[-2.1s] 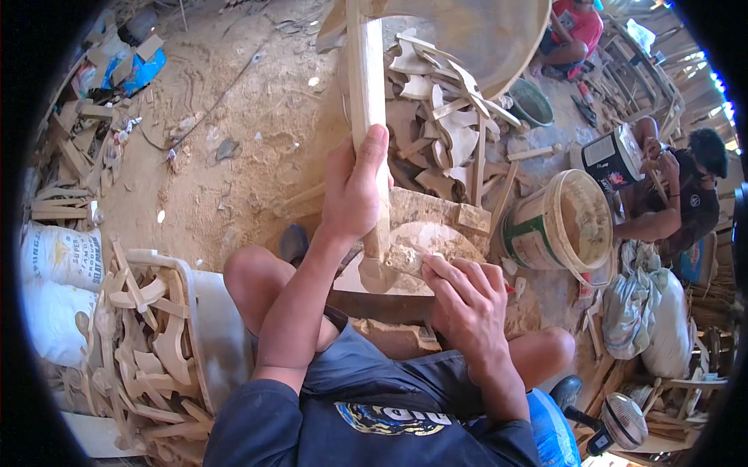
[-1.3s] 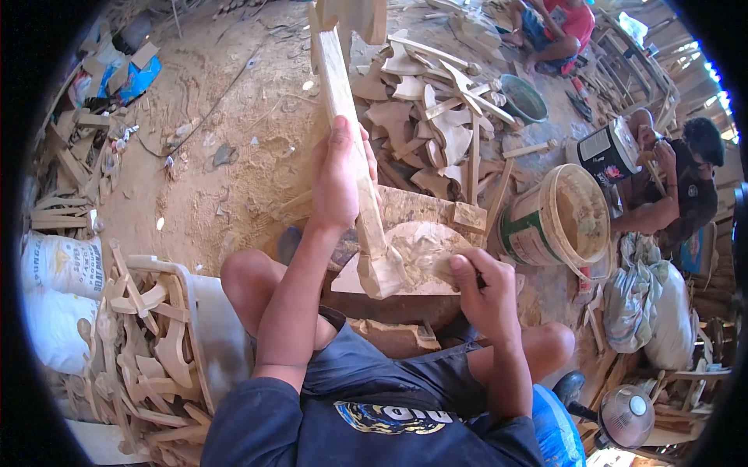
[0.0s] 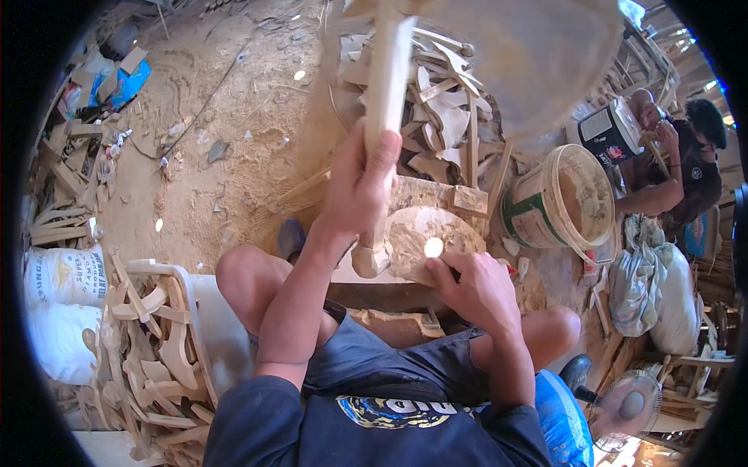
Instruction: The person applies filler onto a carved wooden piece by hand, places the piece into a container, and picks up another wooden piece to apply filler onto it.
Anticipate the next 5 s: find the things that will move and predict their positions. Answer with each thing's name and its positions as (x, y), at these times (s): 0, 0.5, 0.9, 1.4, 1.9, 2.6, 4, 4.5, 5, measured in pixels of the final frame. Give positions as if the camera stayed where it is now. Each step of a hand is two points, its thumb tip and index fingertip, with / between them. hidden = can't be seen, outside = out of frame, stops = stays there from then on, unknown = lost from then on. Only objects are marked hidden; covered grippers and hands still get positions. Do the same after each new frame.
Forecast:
carved wooden axe: (385, 99) (333, 90) (298, 88) (289, 89) (299, 88) (298, 87) (366, 97) (361, 99) (360, 92)
putty scraper: (423, 272) (418, 275) (423, 271) (428, 269) (429, 267) (422, 270) (422, 261) (428, 253) (458, 225)
left hand: (396, 135)/(398, 145) (323, 104)/(358, 122) (294, 103)/(337, 118) (280, 107)/(326, 119) (291, 105)/(336, 115) (292, 104)/(334, 115) (366, 127)/(384, 126) stops
right hand: (434, 261)/(445, 273) (428, 267)/(437, 276) (434, 260)/(441, 279) (438, 262)/(442, 276) (440, 257)/(440, 274) (436, 261)/(439, 274) (432, 251)/(443, 270) (441, 242)/(449, 262) (468, 226)/(475, 237)

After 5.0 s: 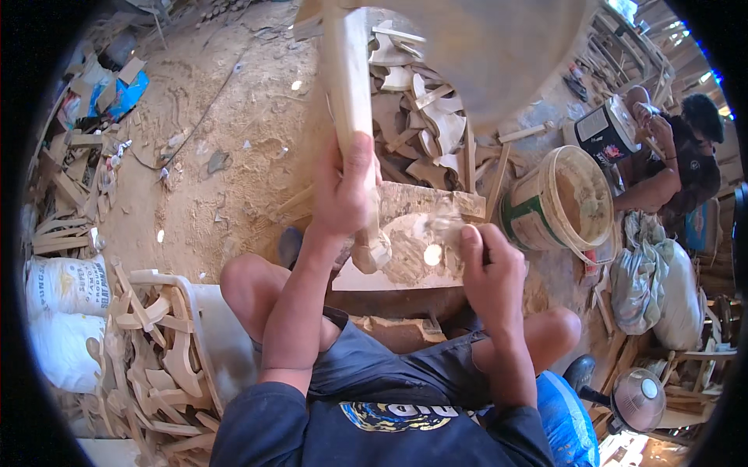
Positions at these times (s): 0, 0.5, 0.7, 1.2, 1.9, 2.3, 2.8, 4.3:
carved wooden axe: (353, 105) (292, 98) (281, 96) (276, 100) (259, 106) (260, 113) (250, 113) (246, 114)
putty scraper: (453, 231) (469, 233) (449, 262) (411, 280) (439, 275) (409, 274) (433, 289) (426, 265)
left hand: (361, 135)/(377, 139) (289, 113)/(327, 131) (284, 112)/(316, 130) (289, 107)/(310, 128) (273, 110)/(292, 125) (269, 112)/(290, 128) (261, 113)/(282, 129) (256, 111)/(278, 129)
right hand: (463, 232)/(471, 243) (467, 262)/(482, 219) (457, 283)/(455, 256) (439, 301)/(422, 275) (453, 294)/(447, 267) (423, 295)/(423, 272) (454, 280)/(427, 296) (447, 292)/(438, 261)

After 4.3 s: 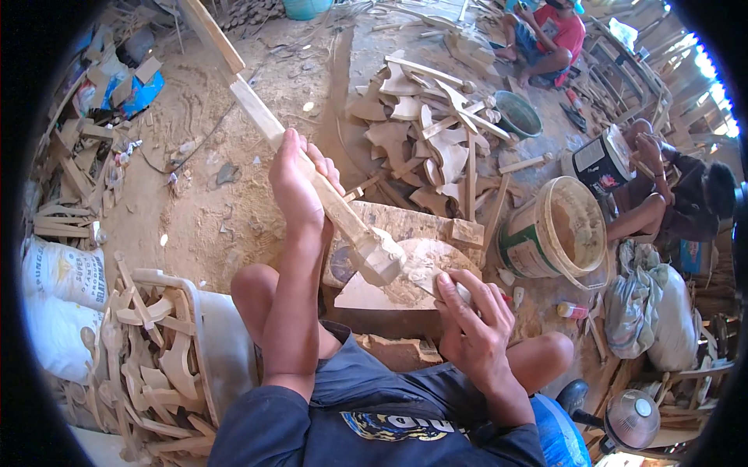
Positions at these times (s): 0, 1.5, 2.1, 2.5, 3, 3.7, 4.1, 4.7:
carved wooden axe: (275, 131) (241, 140) (256, 134) (262, 133) (256, 140) (254, 141) stops
left hand: (285, 129)/(303, 148) (249, 139)/(269, 153) (262, 134)/(286, 149) (271, 135)/(294, 152) (264, 135)/(288, 152) (262, 136)/(290, 156) (257, 137)/(282, 154) (258, 138)/(283, 153)
right hand: (448, 307)/(441, 277) (449, 304)/(445, 277) (442, 306)/(438, 279) (433, 306)/(427, 281) (444, 296)/(445, 272) (442, 290)/(445, 267) (435, 301)/(433, 280) (441, 299)/(441, 278)

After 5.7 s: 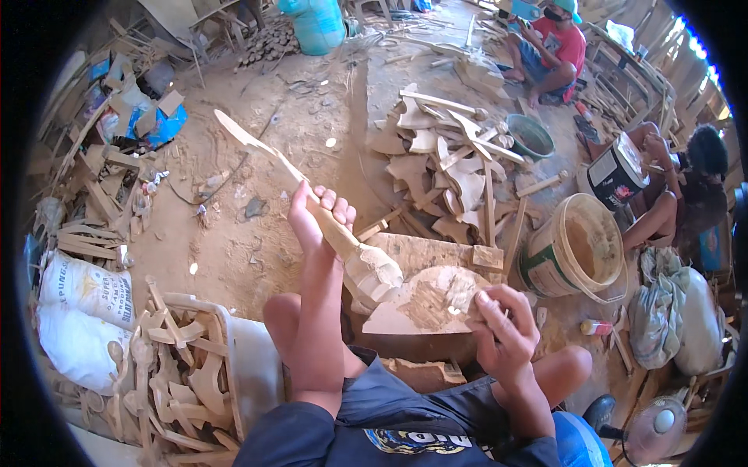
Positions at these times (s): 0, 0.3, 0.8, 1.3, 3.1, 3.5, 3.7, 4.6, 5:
carved wooden axe: (300, 179) (311, 174) (313, 172) (299, 174) (315, 194) (315, 199) (309, 196) (309, 192) (302, 194)
putty scraper: (470, 301) (432, 314) (416, 314) (427, 315) (426, 289) (426, 292) (421, 297) (424, 299) (429, 298)
left hand: (301, 180)/(316, 192) (310, 179)/(325, 191) (313, 179)/(328, 192) (306, 178)/(322, 191) (351, 194)/(339, 202) (347, 198)/(335, 210) (341, 196)/(326, 201) (339, 195)/(330, 196) (335, 198)/(327, 198)
right hand: (470, 318)/(476, 297) (440, 333)/(441, 315) (423, 330)/(424, 312) (439, 334)/(439, 312) (430, 317)/(433, 286) (418, 324)/(428, 289) (418, 330)/(425, 295) (434, 326)/(436, 295) (434, 329)/(439, 295)

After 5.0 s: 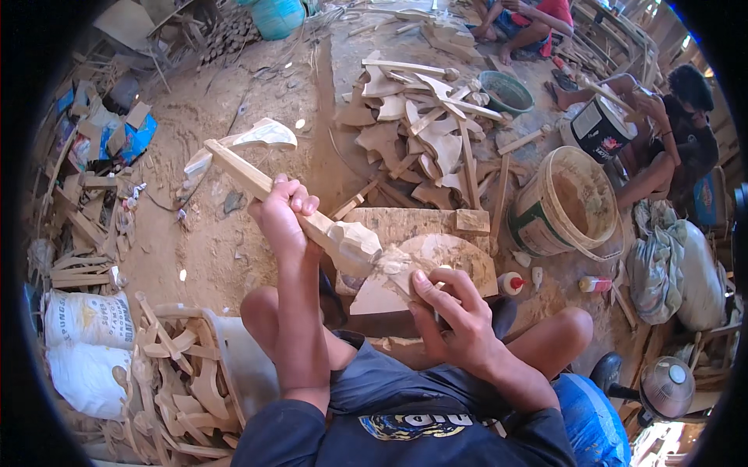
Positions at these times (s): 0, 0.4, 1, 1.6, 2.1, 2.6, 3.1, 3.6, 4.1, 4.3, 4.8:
carved wooden axe: (259, 183) (258, 183) (257, 180) (256, 178) (255, 178) (256, 174) (288, 155) (307, 160) (294, 162) (286, 162) (273, 162)
putty scraper: (404, 277) (398, 279) (403, 280) (397, 285) (401, 282) (405, 287) (461, 235) (411, 297) (398, 296) (405, 297) (401, 291)
left hand: (295, 182)/(286, 183) (291, 180)/(283, 185) (293, 181)/(283, 181) (294, 181)/(279, 182) (294, 183)/(271, 180) (293, 181)/(273, 180) (270, 165)/(300, 172) (293, 166)/(317, 174) (280, 167)/(308, 172) (272, 168)/(300, 172) (262, 169)/(291, 172)
right hand: (415, 310)/(414, 273) (411, 312)/(407, 277) (415, 313)/(411, 280) (412, 315)/(405, 285) (414, 315)/(408, 282) (421, 312)/(414, 287) (474, 270)/(471, 242) (447, 314)/(421, 293) (436, 322)/(409, 295) stops

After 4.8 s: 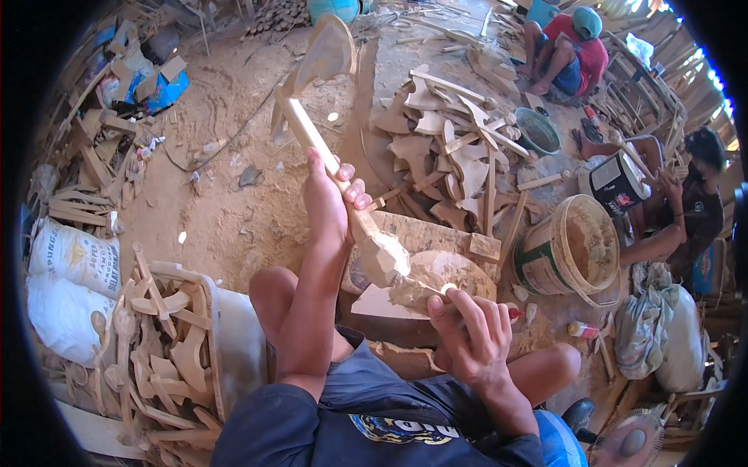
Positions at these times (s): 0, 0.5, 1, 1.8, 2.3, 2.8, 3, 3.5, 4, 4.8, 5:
carved wooden axe: (318, 146) (311, 147) (305, 147) (331, 152) (339, 159) (322, 160) (312, 158) (301, 159) (291, 158) (301, 164) (305, 164)
putty scraper: (421, 298) (416, 292) (413, 292) (470, 270) (413, 294) (419, 298) (422, 292) (420, 287) (427, 287) (423, 280) (420, 281)
left hand: (305, 150)/(333, 160) (299, 154)/(328, 164) (297, 156)/(323, 164) (321, 156)/(342, 162) (329, 163)/(352, 173) (310, 162)/(337, 166) (303, 163)/(329, 168) (295, 163)/(320, 168) (290, 164)/(315, 169) (295, 169)/(319, 172) (298, 167)/(320, 171)
right hand: (443, 332)/(435, 298) (438, 326)/(430, 298) (437, 321)/(430, 296) (476, 294)/(480, 275) (427, 324)/(423, 299) (441, 322)/(432, 301) (440, 322)/(432, 296) (439, 318)/(431, 293) (443, 315)/(439, 296) (439, 304)/(435, 287) (439, 301)/(435, 286)

